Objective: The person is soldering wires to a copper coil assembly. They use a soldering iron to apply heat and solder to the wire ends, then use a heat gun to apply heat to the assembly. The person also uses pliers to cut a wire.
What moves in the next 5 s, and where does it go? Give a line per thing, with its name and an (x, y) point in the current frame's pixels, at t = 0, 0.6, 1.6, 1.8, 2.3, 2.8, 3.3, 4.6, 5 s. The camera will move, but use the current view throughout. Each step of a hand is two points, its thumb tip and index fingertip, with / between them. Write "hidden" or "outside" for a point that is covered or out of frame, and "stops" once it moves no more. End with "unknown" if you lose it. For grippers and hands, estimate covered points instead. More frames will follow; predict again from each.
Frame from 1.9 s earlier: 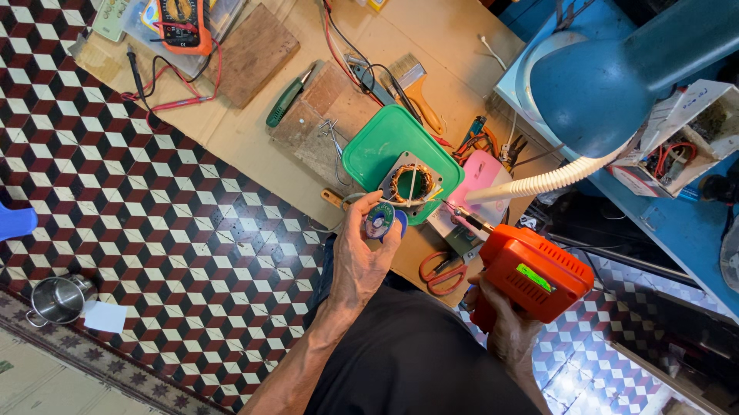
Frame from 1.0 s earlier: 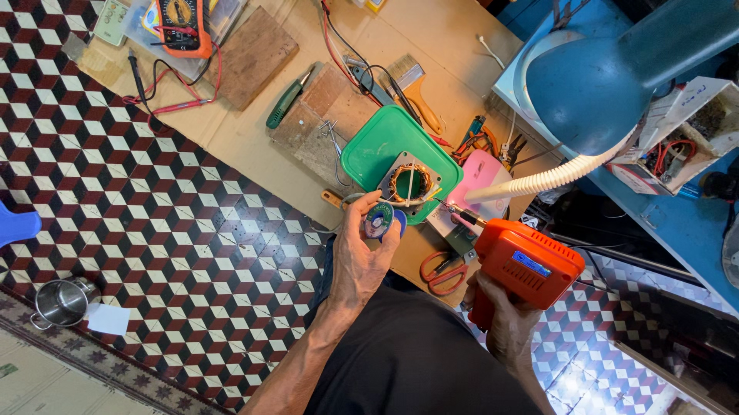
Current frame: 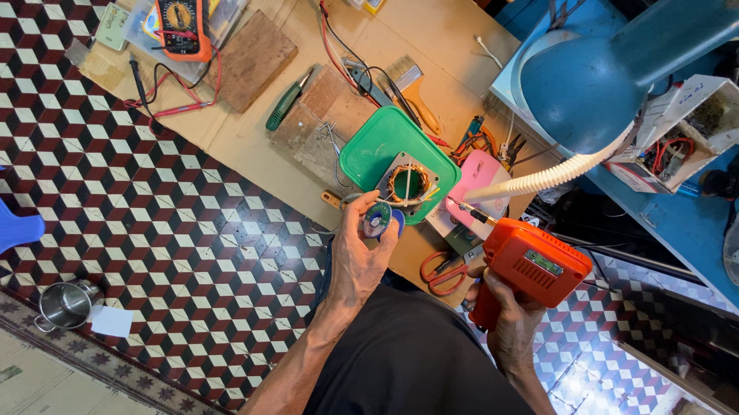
orange soldering gun: (531, 265) (545, 272) (698, 305) (709, 277) (719, 245) stops
small solder wire spool: (378, 219) (386, 261) (404, 255) (407, 259) (412, 253) stops
copper coil stator with lead wires: (408, 184) (409, 187) (409, 187) (409, 187) (409, 187) (409, 187) (409, 184) (410, 186) (398, 170)
small yellow insulating sleeve: hidden hidden hidden hidden hidden hidden hidden (442, 214) (501, 185)
left hand: (395, 224)/(375, 193) (411, 278)/(389, 243) (411, 270)/(415, 241) (418, 277)/(415, 245) (473, 302)/(473, 281) (421, 227)/(420, 207) (425, 212)/(427, 197) (425, 211)/(427, 200) (426, 203)/(433, 186)
right hand: (491, 275)/(494, 258) (502, 278)/(501, 261) (671, 302)/(634, 294) (689, 278)/(652, 274) (691, 302)/(698, 295) (473, 236)/(475, 223) (441, 213)/(450, 198) (447, 222)/(447, 207) (511, 231)/(512, 218)

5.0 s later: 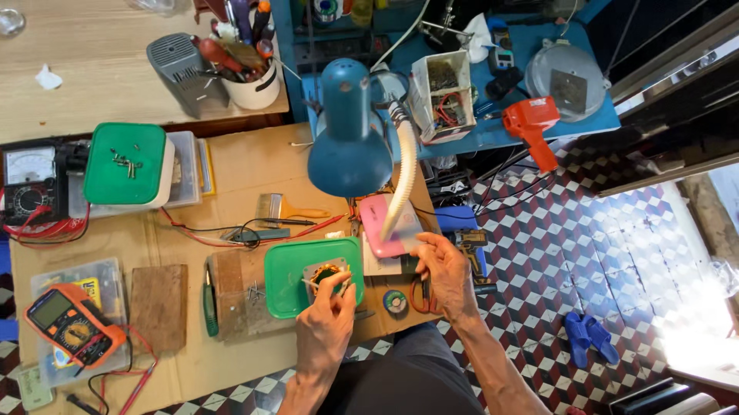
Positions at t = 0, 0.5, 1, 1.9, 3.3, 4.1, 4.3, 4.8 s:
copper coil stator with lead wires: (327, 280) (358, 275) stops
small yellow insulating sleeve: (390, 227) (407, 170) (421, 122) hidden (442, 177) (438, 238) (429, 240) (431, 251)
left hand: (352, 292)/(347, 278) (457, 225)/(448, 208) (426, 184)/(412, 188) (429, 184)/(414, 193) (457, 203)/(442, 193) (430, 253)/(433, 241) (424, 257)/(429, 251) (425, 263)/(430, 259)
right hand: (421, 248)/(416, 237) (455, 159)/(449, 147) (426, 140)/(427, 129) (393, 131)/(402, 127) (451, 175)/(445, 185) (454, 240)/(440, 241) (447, 235)/(432, 235) (440, 243)/(429, 249)

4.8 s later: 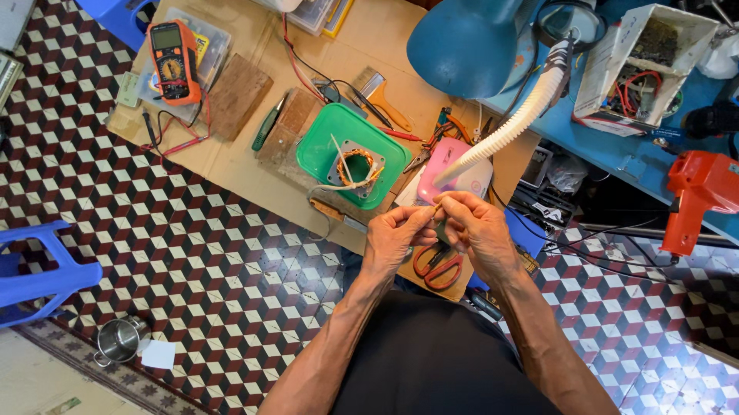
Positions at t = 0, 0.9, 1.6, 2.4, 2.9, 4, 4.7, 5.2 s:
small yellow insulating sleeve: (438, 205) (409, 180) (398, 179) (399, 181) (397, 182) (390, 182) stops
left hand: (423, 210)/(432, 214) (369, 202)/(361, 190) (378, 187)/(371, 176) (379, 187)/(373, 179) (380, 188)/(373, 180) (377, 190)/(368, 180) stops
right hand: (452, 203)/(438, 203) (420, 179)/(417, 178) (410, 176)/(406, 174) (410, 179)/(407, 177) (407, 180)/(404, 177) (399, 180)/(401, 181) stops

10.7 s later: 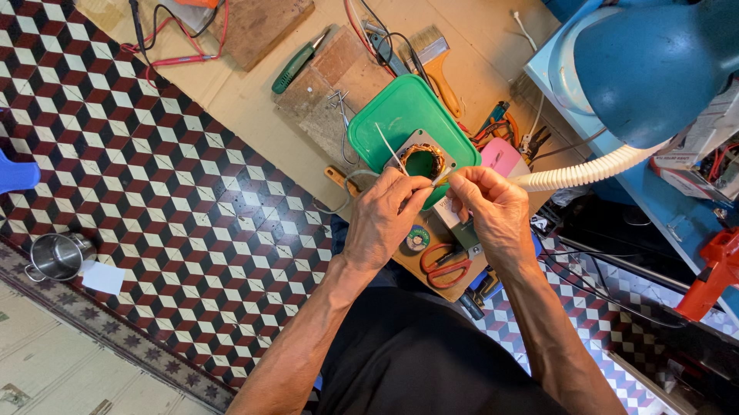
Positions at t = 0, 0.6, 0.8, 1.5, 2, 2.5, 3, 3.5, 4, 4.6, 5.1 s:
left hand: (428, 194)/(427, 182) (428, 197)/(427, 185) (429, 204)/(428, 184) (394, 233)/(398, 221) (410, 211)/(414, 212) (425, 225)/(423, 226) (449, 223)/(448, 198) (451, 212)/(444, 204) (445, 206)/(439, 199) (443, 205)/(439, 196) (438, 199)/(435, 194)
right hand: (456, 180)/(450, 185) (467, 186)/(456, 183) (458, 190)/(449, 189) (450, 210)/(440, 214) (457, 220)/(445, 216) (470, 218)/(461, 214) (460, 207)/(452, 202) (465, 195)/(456, 192) (476, 194)/(454, 189) (484, 197)/(471, 187) (454, 204)/(448, 199)

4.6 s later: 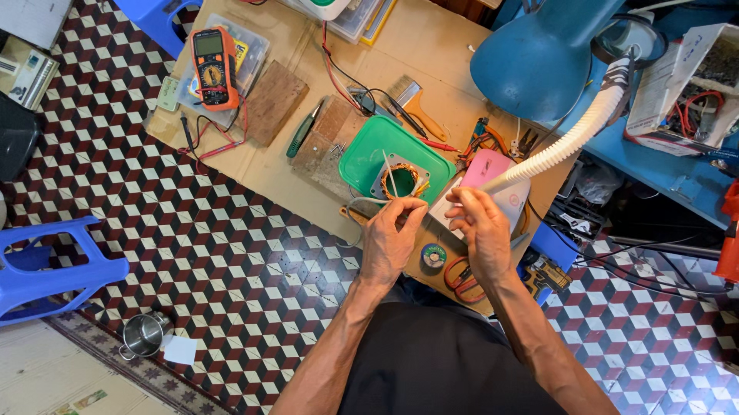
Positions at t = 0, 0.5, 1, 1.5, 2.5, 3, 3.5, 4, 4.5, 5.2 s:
left hand: (423, 209)/(420, 204) (419, 206)/(418, 203) (415, 206)/(414, 203) (431, 214)/(426, 190) (431, 204)/(426, 199) (426, 199)/(424, 196) (425, 197)/(426, 193) (425, 201)/(421, 198) stops
right hand: (464, 197)/(454, 192) (441, 209)/(437, 207) (451, 202)/(444, 204) (453, 200)/(446, 203) (455, 191)/(446, 196) (453, 190)/(447, 196) (455, 188)/(449, 194) (454, 189)/(449, 195) (447, 184)/(441, 189) (442, 191)/(436, 197)

